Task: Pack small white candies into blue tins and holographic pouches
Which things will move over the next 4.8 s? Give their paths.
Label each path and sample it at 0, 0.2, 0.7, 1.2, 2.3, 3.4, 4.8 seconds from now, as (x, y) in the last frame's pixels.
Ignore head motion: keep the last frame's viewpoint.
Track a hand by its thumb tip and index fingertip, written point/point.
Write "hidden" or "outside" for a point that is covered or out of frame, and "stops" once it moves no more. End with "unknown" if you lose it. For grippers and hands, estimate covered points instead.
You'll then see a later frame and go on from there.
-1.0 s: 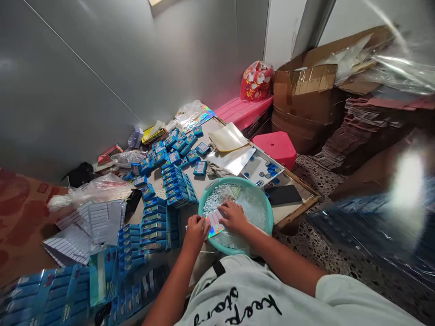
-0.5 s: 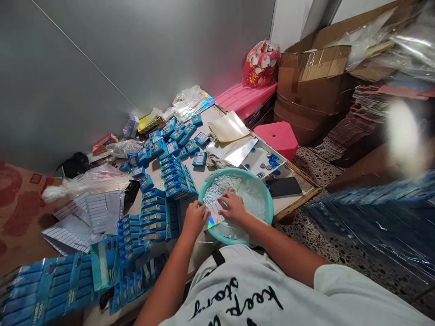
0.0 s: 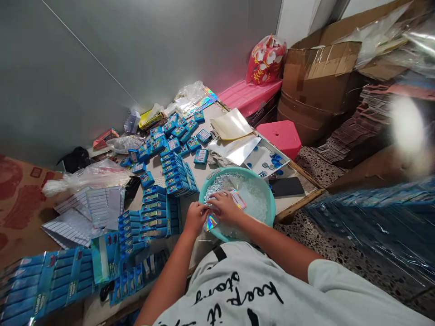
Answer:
holographic sticker sheet: (224, 208) (224, 209) (224, 210) (224, 210) (229, 218) stops
left hand: (209, 209)/(210, 208) (208, 209)/(208, 206) (209, 216)/(208, 208) (207, 216)/(205, 210) (212, 221)/(214, 215) (213, 221)/(213, 217) (215, 223)/(216, 218)
right hand: (213, 210)/(208, 205) (211, 208)/(208, 206) (212, 207)/(209, 206) (208, 210)/(206, 210) (216, 212)/(211, 212) (215, 216)/(213, 217) (218, 214)/(213, 213)

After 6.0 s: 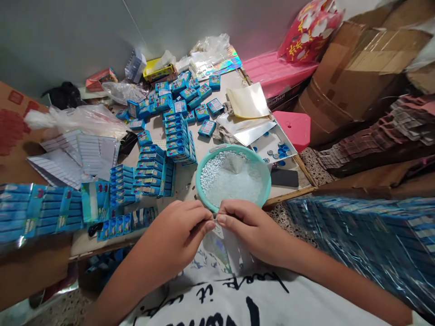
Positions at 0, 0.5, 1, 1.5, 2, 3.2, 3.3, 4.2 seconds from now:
holographic sticker sheet: (233, 248) (233, 248) (227, 247) (245, 201) (264, 211) (218, 235) (220, 234) (237, 190)
left hand: (216, 222)/(213, 234) (204, 233)/(214, 227) (196, 233)/(208, 224) (171, 235)/(178, 227) (178, 296)/(180, 235) (195, 238)/(206, 228) (198, 241)/(207, 229) (114, 196)/(99, 186)
right hand: (216, 216)/(231, 229) (215, 219)/(223, 233) (209, 218)/(216, 235) (230, 224)/(217, 237) (242, 251)/(230, 271) (206, 224)/(194, 226) (208, 222)/(196, 224) (219, 177)/(218, 169)

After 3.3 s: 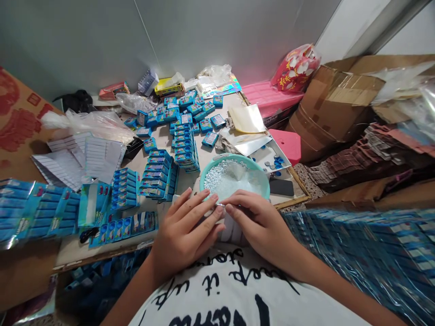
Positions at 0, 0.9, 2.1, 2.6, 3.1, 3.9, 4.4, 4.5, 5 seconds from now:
holographic sticker sheet: (230, 228) (240, 194) (236, 194) (236, 194) (236, 194) (236, 194) (240, 176) (261, 167) (288, 149)
small holographic sticker strip: hidden (152, 190) (115, 182) (148, 155) (158, 154) hidden hidden hidden hidden
left hand: (216, 225)/(226, 212) (142, 184)/(125, 176) (113, 186)/(128, 187) (143, 152)/(146, 156) (157, 148)/(153, 155) (131, 162)/(132, 161) unknown
right hand: (227, 206)/(216, 208) (226, 179)/(224, 173) (106, 173)/(111, 172) (152, 151)/(157, 155) (165, 149)/(166, 151) (169, 162)/(169, 153) (258, 178)/(252, 172) (279, 173)/(274, 162) (292, 149)/(289, 143)

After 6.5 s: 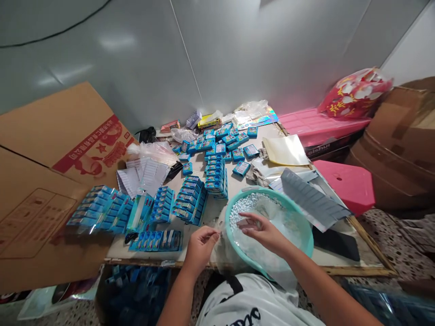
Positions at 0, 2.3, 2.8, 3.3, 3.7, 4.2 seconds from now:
clear plastic bag: (230, 231) (89, 259) (127, 249) (125, 259) (104, 268) (101, 272)
left hand: (218, 234)/(220, 236) (123, 269)/(117, 264) (94, 288)/(87, 283) (112, 255)/(122, 252) (84, 274)/(93, 265) (74, 283)/(81, 273)
right hand: (243, 230)/(240, 216) (94, 247)/(91, 248) (126, 249)/(111, 243) unknown

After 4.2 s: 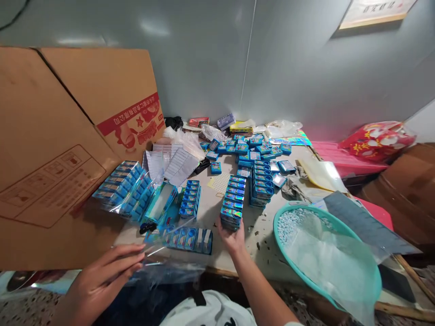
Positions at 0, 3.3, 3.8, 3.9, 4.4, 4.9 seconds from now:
clear plastic bag: (167, 263) (222, 222) (299, 231) (313, 235) (323, 207) (300, 164)
left hand: (134, 271)/(144, 258) (261, 235)/(257, 229) (306, 304)/(374, 307) unknown

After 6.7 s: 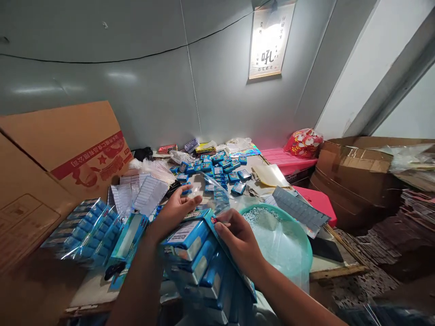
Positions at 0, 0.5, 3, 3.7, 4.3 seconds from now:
display pack of blue candy tins: (206, 270) (206, 268) (251, 265) (249, 264) (241, 258)
clear plastic bag: (211, 192) (221, 190) (249, 173) (252, 174) (241, 171)
left hand: (201, 195)/(195, 187) (197, 202)/(192, 203) (216, 225)/(207, 216) (211, 225)/(207, 214) (213, 231)/(208, 216)
right hand: (216, 224)/(220, 229) (221, 218)/(224, 231) (261, 242)/(261, 257) (258, 238)/(243, 234) (249, 248)/(238, 253)

